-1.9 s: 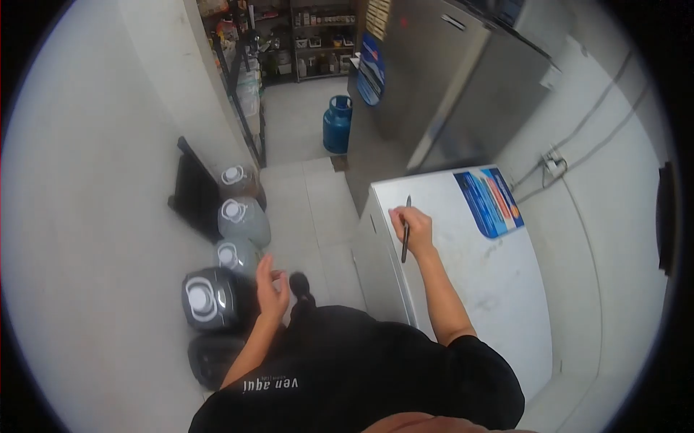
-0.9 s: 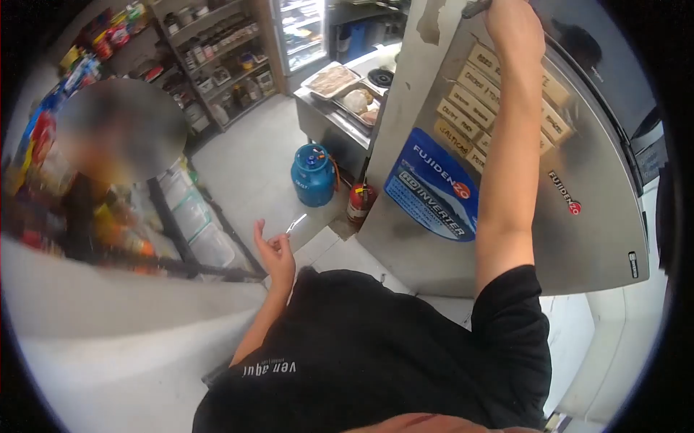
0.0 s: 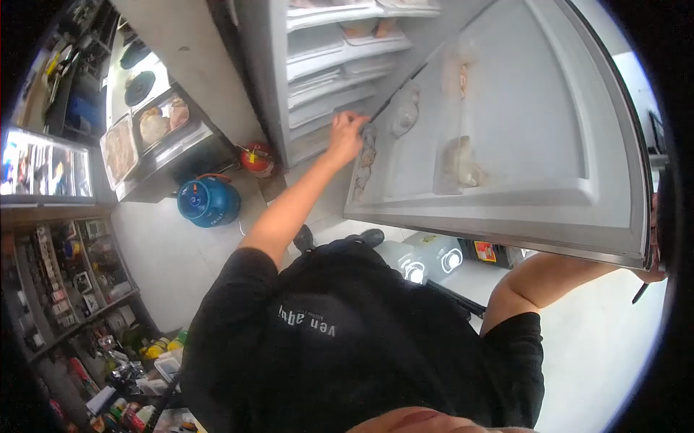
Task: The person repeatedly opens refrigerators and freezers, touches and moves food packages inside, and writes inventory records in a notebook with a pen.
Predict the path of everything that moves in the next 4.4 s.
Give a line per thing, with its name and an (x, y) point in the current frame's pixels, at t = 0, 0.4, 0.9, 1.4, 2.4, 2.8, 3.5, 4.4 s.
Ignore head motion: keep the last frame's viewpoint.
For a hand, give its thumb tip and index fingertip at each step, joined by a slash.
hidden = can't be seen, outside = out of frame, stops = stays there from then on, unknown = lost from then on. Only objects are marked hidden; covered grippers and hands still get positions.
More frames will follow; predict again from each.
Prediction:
black pen: (642, 290) (653, 248) (658, 200) (661, 200) (551, 157) (570, 162) (589, 162) (583, 113)
stainless steel upright freezer door: (504, 141) (527, 139) (519, 115) (512, 118) (374, 8) (374, 8) (374, 8) hidden
left hand: (354, 135)/(367, 116) (395, 114)/(408, 98) (405, 105)/(413, 93) (384, 135)/(386, 117) (319, 190)/(313, 189) (466, 143)/(459, 142) (566, 110)/(568, 106) (561, 87)/(564, 85)

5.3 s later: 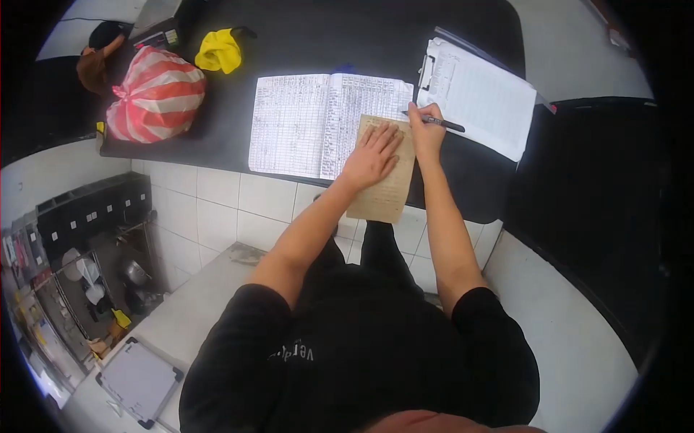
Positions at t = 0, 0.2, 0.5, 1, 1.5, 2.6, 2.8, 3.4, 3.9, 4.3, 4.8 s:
black pen: (436, 121) (422, 119) (413, 118) (412, 118) (414, 119) (433, 122) (440, 136) (476, 215) (426, 371) outside outside
brown paper sheet: (382, 170) (381, 168) (379, 168) (379, 167) (378, 166) (385, 168) (382, 168) (394, 169) (416, 197) hidden hidden
left hand: (396, 158)/(399, 135) (395, 157)/(397, 136) (390, 153)/(390, 130) (390, 154)/(390, 130) (392, 154)/(391, 130) (395, 166)/(394, 141) (391, 164)/(388, 138) (400, 152)/(397, 126) (436, 231)/(456, 212) (450, 376)/(466, 382) outside
right hand: (408, 105)/(416, 116) (399, 103)/(405, 115) (396, 104)/(402, 116) (393, 103)/(402, 114) (395, 104)/(402, 114) (414, 102)/(419, 113) (429, 115)/(431, 124) (466, 187)/(464, 195) (441, 362)/(439, 361) outside outside

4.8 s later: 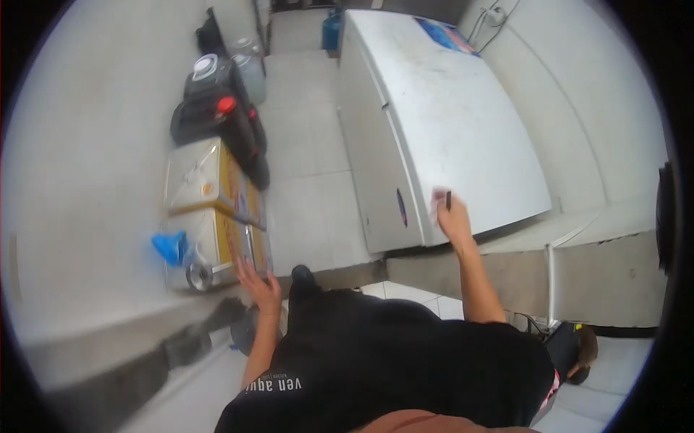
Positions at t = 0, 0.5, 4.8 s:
black pen: (448, 201) (459, 254) hidden
white chest freezer lid: (455, 119) (449, 125) (513, 63)
left hand: (268, 272)/(247, 259) (362, 103)/(372, 84) (396, 70)/(388, 63)
right hand: (442, 200)/(436, 198) (460, 241)/(448, 244) (579, 10)/(585, 15)

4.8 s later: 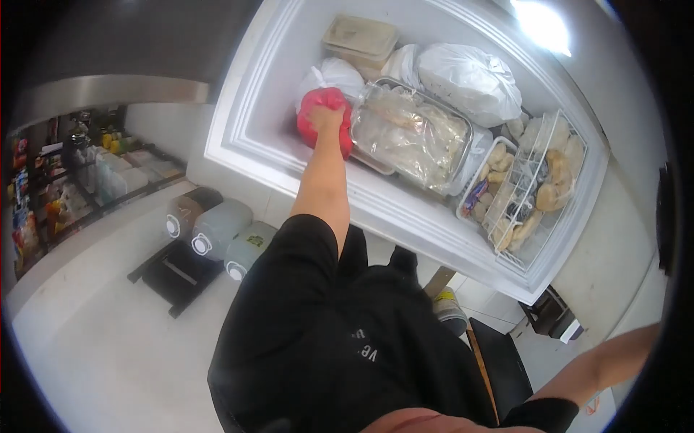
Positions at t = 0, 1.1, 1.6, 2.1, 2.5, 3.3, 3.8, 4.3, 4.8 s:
black pen: hidden hidden hidden hidden hidden hidden (547, 301) (36, 226) hidden
stainless steel upright freezer door: hidden hidden hidden hidden hidden (105, 104) (105, 104) (105, 104) (30, 111)
white chest freezer lid: (580, 38) (597, 57) (571, 84) (546, 108) (527, 125) (453, 121) (440, 91) stops
red plastic bag: (324, 121) (326, 118) (331, 122) (361, 171) (361, 171) hidden hidden hidden hidden
left hand: (338, 105)/(313, 103) (338, 113)/(319, 105) (337, 94)/(325, 76) unknown

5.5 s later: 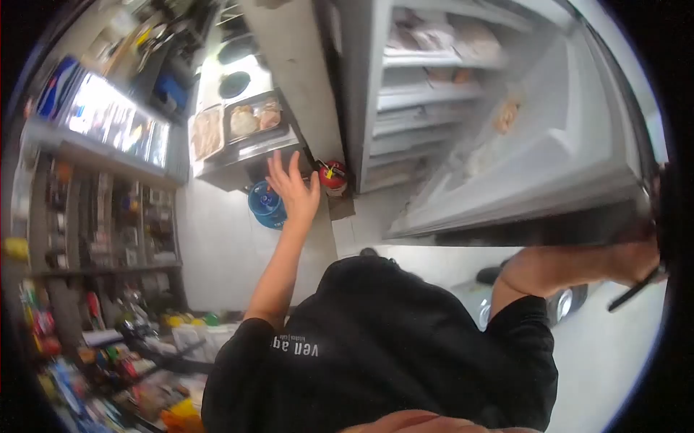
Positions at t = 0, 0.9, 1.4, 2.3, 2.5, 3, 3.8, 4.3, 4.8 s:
black pen: (635, 289) (482, 200) (446, 137) (444, 144) (438, 144) (533, 295) (491, 263) (560, 225) (614, 206)
stainless steel upright freezer door: (531, 162) (523, 208) (523, 208) (523, 208) (523, 208) (551, 220) (475, 81) stops
white tray with food packages: (403, 82) (407, 86) (437, 103) (443, 103) (437, 97) (424, 95) hidden hidden hidden
left hand: (314, 175)/(296, 154) (392, 94)/(389, 93) (414, 140)/(411, 139) (420, 149)/(419, 128) (416, 151)/(417, 136) (409, 109)/(410, 107) (387, 219)/(392, 210) (397, 195)/(393, 194) (563, 169)/(559, 167)

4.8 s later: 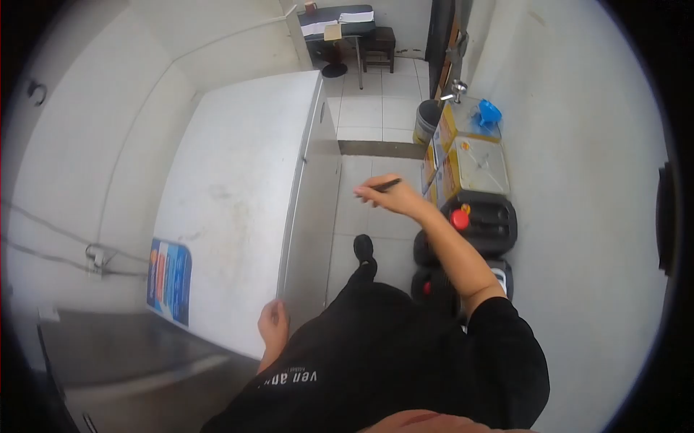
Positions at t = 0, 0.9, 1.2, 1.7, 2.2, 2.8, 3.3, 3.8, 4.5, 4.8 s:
black pen: (380, 187) (412, 25) (361, 9) (358, 18) (343, 16) (339, 20) (338, 21) (338, 20) (344, 20) (348, 20)
left hand: (281, 304)/(280, 301) (346, 18)/(339, 14) (325, 35)/(319, 36) (333, 22)/(332, 20) stops
right hand: (359, 193)/(365, 202) (400, 27)/(404, 30) (350, 9)/(354, 10) (349, 19)/(352, 20) (337, 17)/(340, 18) (332, 21)/(334, 22) (332, 22)/(334, 23) (332, 21)/(334, 23) (339, 20)/(340, 22) (343, 20)/(345, 22)

